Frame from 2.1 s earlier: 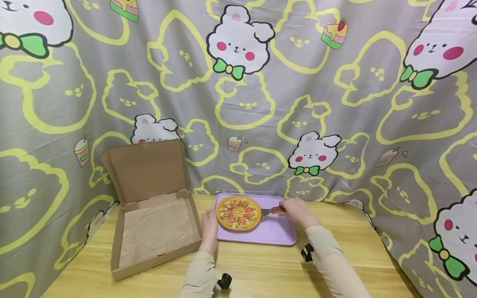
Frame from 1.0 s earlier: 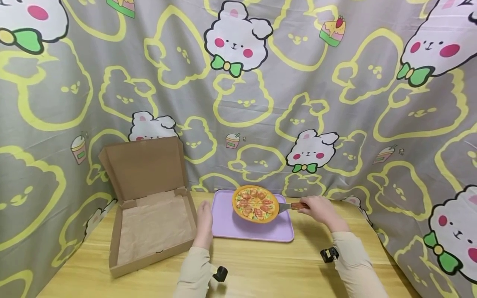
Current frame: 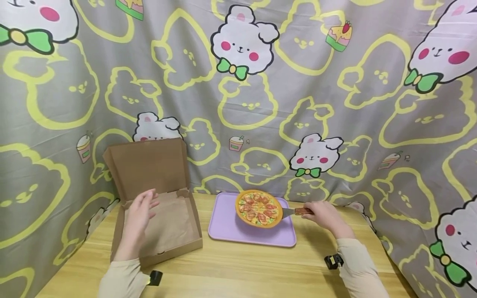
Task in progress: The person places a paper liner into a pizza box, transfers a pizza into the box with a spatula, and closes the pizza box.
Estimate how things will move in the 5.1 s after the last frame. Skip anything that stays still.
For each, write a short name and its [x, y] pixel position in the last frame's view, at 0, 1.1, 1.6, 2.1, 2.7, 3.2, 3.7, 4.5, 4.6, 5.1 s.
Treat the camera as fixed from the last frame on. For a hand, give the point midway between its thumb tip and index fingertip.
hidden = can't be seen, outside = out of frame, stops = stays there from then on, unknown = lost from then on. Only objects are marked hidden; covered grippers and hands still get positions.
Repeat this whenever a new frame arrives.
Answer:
round toy pizza: [259, 209] [257, 210] [252, 211] [247, 210] [231, 210] [216, 208] [200, 206] [175, 217] [172, 219] [163, 227]
metal spatula with wooden handle: [288, 212] [285, 213] [281, 214] [276, 213] [262, 210] [248, 207] [231, 205] [206, 213] [204, 214] [195, 220]
left hand: [149, 191] [100, 215] [108, 227] [114, 230] stops
right hand: [306, 217] [304, 218] [299, 219] [293, 217] [279, 214] [264, 210] [247, 209] [220, 215] [218, 216] [209, 222]

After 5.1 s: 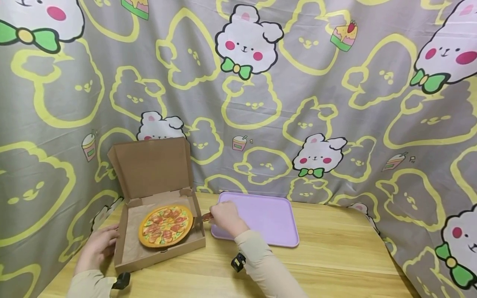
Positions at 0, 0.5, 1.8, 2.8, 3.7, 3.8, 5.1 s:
round toy pizza: [166, 226] [163, 229] [156, 221] [159, 223] [162, 226] stops
metal spatula with wooden handle: [198, 219] [195, 221] [186, 209] [188, 203] [201, 215] [202, 214] [217, 213]
right hand: [212, 221] [208, 221] [196, 207] [198, 198] [220, 207] [220, 207] [239, 204]

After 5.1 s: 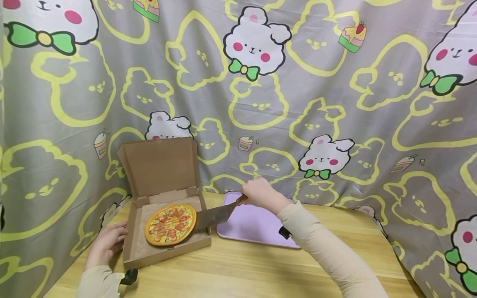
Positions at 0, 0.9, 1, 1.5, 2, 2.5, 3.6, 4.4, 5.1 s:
metal spatula with wooden handle: [223, 212] [240, 217] [243, 217] [259, 217] [271, 219] [273, 221] stops
left hand: [125, 227] [125, 227] [125, 227] [125, 228] [125, 228] [125, 227] [125, 227] [125, 227] [120, 214]
right hand: [245, 204] [265, 214] [267, 215] [283, 218] [295, 224] [297, 226] [302, 222] [305, 218] [302, 210]

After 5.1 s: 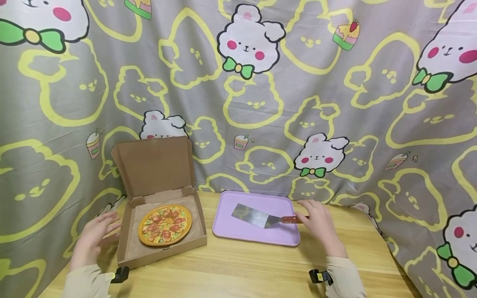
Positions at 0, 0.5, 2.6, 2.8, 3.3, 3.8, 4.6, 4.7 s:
cardboard pizza box: [160, 206] [160, 206] [161, 206] [162, 206] [161, 207] [165, 204] [171, 202] [171, 203]
left hand: [114, 214] [115, 197] [114, 159] [116, 158] [112, 157] [115, 151] [121, 151] [121, 154]
right hand: [298, 209] [272, 191] [188, 152] [188, 153] [186, 154] [197, 151] [207, 150] [207, 153]

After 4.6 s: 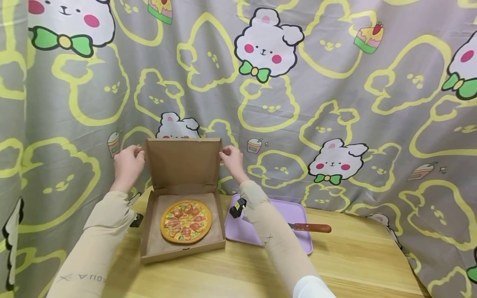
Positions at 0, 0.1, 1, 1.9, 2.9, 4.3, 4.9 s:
cardboard pizza box: [183, 202] [183, 203] [182, 214] [182, 214] [183, 221] stops
left hand: [138, 150] [138, 153] [136, 188] [138, 193] [137, 232] [141, 245] [140, 255]
right hand: [220, 152] [220, 155] [218, 182] [219, 186] [224, 221] [221, 233] [222, 241]

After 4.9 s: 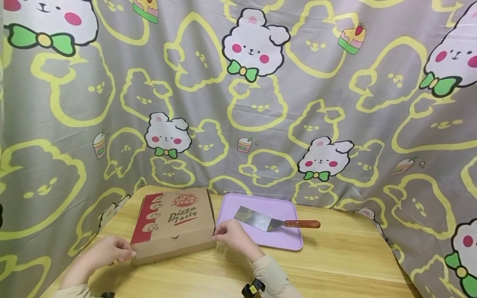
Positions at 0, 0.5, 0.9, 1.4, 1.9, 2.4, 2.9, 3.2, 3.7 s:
left hand: [130, 259] [129, 254] [130, 253] [129, 253] [130, 252] [131, 253] [128, 238] [127, 235] [130, 239]
right hand: [213, 241] [211, 238] [211, 237] [212, 238] [211, 238] [211, 239] [212, 227] [211, 224] [212, 230]

